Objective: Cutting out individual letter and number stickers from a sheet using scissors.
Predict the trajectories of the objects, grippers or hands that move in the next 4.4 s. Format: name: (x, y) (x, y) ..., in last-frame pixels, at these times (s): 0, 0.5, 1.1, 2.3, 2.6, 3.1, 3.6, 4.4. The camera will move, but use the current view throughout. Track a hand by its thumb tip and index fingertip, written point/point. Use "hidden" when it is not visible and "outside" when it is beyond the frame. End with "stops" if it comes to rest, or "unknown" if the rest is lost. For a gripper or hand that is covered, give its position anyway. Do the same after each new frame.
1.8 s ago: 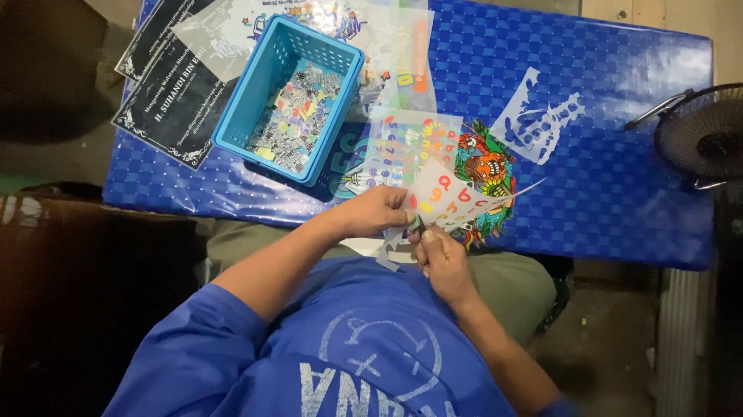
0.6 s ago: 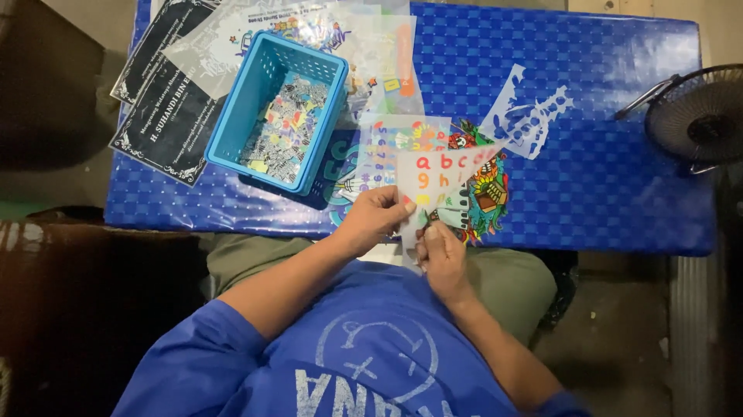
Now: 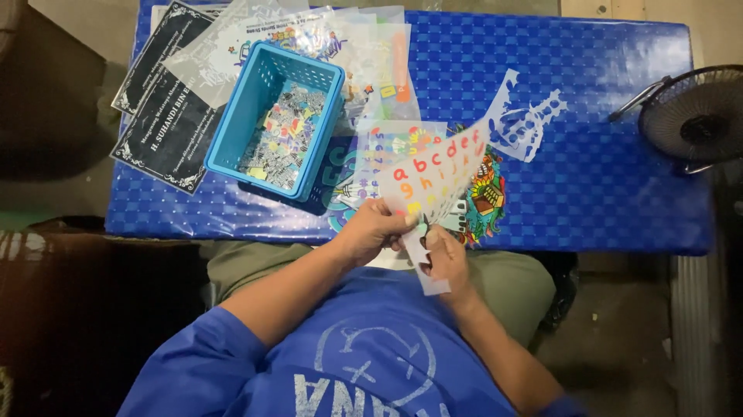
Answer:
translucent alphabet sticker sheet with cut edge: (432, 185) (433, 177) (420, 181) (425, 177) (427, 178) (423, 191) (430, 197) (456, 185)
small dark scissors: (427, 227) (437, 223) (443, 221) (442, 222) (442, 221) (441, 222) (431, 228) (433, 227)
left hand: (419, 220)/(416, 219) (422, 217)/(422, 214) (425, 226)/(419, 238) (422, 229)/(418, 236) (422, 228)/(423, 226) (416, 223)/(417, 213) (404, 219)/(408, 223) (407, 219)/(413, 224)
right hand: (427, 237)/(424, 242) (440, 230)/(427, 250) (448, 227)/(431, 252) (448, 230)/(432, 252) (447, 231)/(432, 254) (448, 228)/(432, 256) (436, 233)/(417, 251) (437, 232)/(427, 253)

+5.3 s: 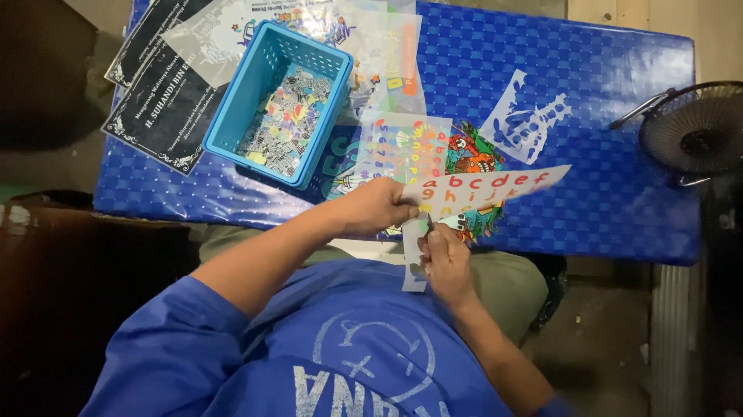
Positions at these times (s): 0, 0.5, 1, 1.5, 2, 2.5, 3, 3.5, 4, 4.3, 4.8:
translucent alphabet sticker sheet with cut edge: (467, 195) (462, 203) (455, 219) (447, 231) (444, 220) (441, 207) (444, 208) (441, 202) (442, 207) (443, 213) (436, 220)
small dark scissors: (430, 225) (423, 230) (418, 234) (410, 239) (415, 233) (420, 228) (422, 226) (422, 222) (424, 223) (422, 224) (419, 227)
left hand: (409, 213)/(409, 222) (409, 213)/(408, 215) (412, 221)/(412, 220) (410, 227)/(408, 216) (424, 214)/(420, 197) (403, 215)/(401, 215) (407, 211)/(403, 209) (410, 218)/(407, 220) (413, 213)/(409, 218) (412, 219)/(411, 221) (409, 224)/(405, 224)
right hand: (434, 230)/(421, 248) (429, 233)/(420, 258) (426, 237)/(411, 250) (417, 242)/(410, 268) (423, 233)/(418, 264) (426, 233)/(408, 243) (428, 230)/(410, 241) (426, 226)/(410, 239) (427, 227)/(410, 242) stops

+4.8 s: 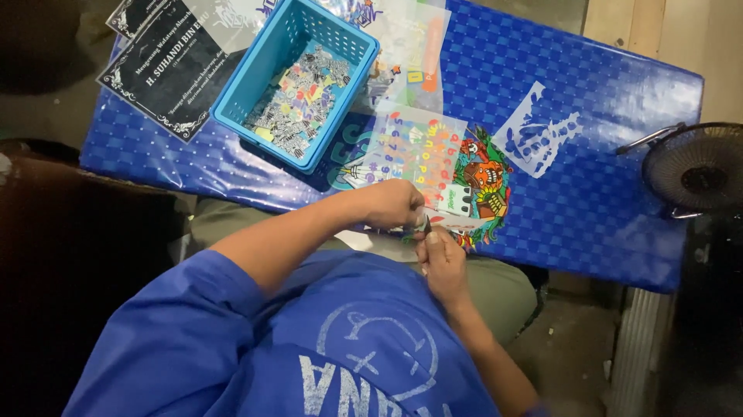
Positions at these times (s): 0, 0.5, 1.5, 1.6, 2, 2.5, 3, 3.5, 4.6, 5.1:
translucent alphabet sticker sheet with cut edge: (446, 222) (446, 224) (443, 215) (442, 215) (441, 212) (437, 208) (436, 210) (435, 208) (426, 201) (414, 194)
left hand: (418, 223)/(413, 222) (420, 223)/(414, 223) (423, 230)/(419, 234) (424, 227)/(421, 228) (425, 224)/(427, 224) (426, 218)/(426, 225) (426, 222)/(425, 228) (428, 224)/(426, 230) (422, 223)/(413, 231) (417, 227)/(409, 234)
right hand: (432, 233)/(415, 244) (434, 233)/(414, 243) (443, 229)/(425, 238) (443, 229)/(425, 245) (444, 228)/(426, 251) (441, 229)/(425, 242) (442, 230)/(426, 245) (443, 230)/(425, 250) (435, 232)/(419, 265) (431, 235)/(415, 262)

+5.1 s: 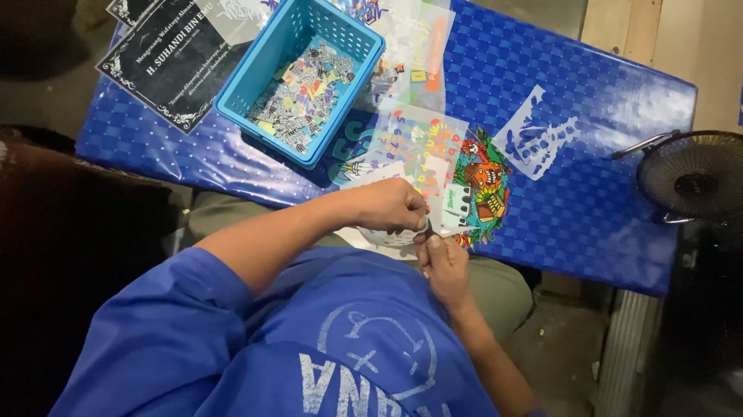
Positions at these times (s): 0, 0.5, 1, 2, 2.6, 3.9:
translucent alphabet sticker sheet with cut edge: (418, 191) (404, 192) (393, 194) (401, 194) (424, 199) (440, 215)
left hand: (419, 223)/(412, 231) (419, 226)/(411, 234) (409, 229)/(400, 236) (415, 228)/(407, 236) (437, 228)/(430, 238) (430, 228)/(432, 239)
right hand: (433, 232)/(416, 259) (436, 235)/(417, 243) (425, 240)/(409, 248) (430, 237)/(412, 243) (445, 231)/(426, 247) (447, 230)/(427, 245)

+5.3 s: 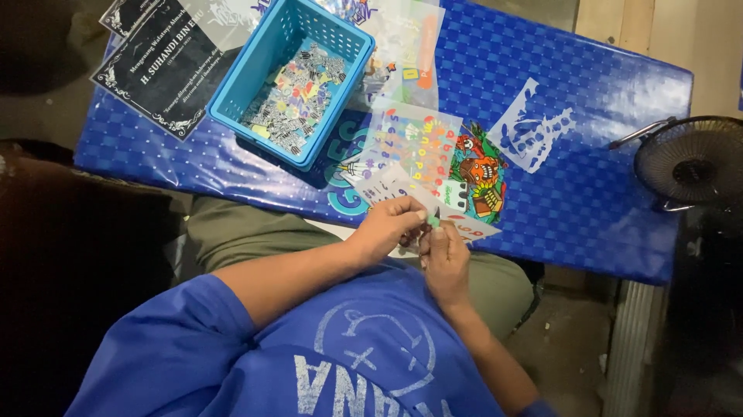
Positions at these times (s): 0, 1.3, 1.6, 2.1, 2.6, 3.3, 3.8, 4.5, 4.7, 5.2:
translucent alphabet sticker sheet with cut edge: (427, 206) (413, 197) (409, 195) (411, 197) (423, 205) (437, 206) stops
left hand: (420, 218)/(427, 220) (419, 218)/(417, 224) (416, 218)/(415, 223) (423, 228)/(421, 228) (414, 218)/(416, 222) (417, 220)/(410, 226) (417, 221)/(415, 226) (421, 217)/(420, 223) stops
right hand: (442, 226)/(423, 244) (435, 230)/(417, 245) (432, 229)/(416, 253) (435, 230)/(417, 246) (431, 228)/(416, 254) (431, 228)/(419, 257) (431, 231)/(419, 261) (435, 228)/(419, 258) (425, 236)/(423, 242) (440, 234)/(429, 244)

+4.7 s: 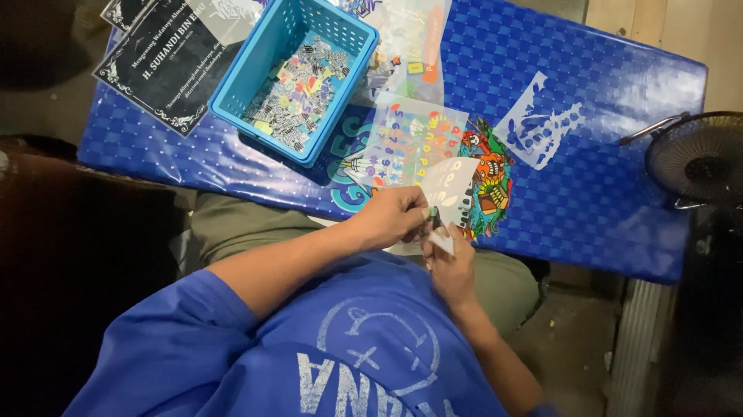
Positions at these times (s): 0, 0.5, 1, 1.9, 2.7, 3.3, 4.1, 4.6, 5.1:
translucent alphabet sticker sheet with cut edge: (442, 197) (441, 201) (444, 203) (455, 174) (487, 188) (488, 189) (469, 184) (471, 182) (458, 179)
small dark scissors: (437, 220) (434, 218) (434, 218) (447, 185) (458, 206) (466, 210) (446, 218) (446, 217) (434, 221)
left hand: (426, 214)/(424, 221) (429, 217)/(426, 225) (426, 217)/(423, 225) (432, 169)/(432, 174) (299, 118)/(297, 116) (336, 170)/(343, 158) (407, 191)/(400, 167) (431, 197)/(425, 169) (398, 193)/(393, 173)
right hand: (430, 234)/(427, 240) (445, 231)/(434, 241) (431, 235)/(426, 249) (452, 194)/(434, 198) (461, 211)/(443, 216) (464, 214)/(463, 207) (445, 224)/(454, 204) (451, 220)/(454, 207) (433, 222)/(446, 212)

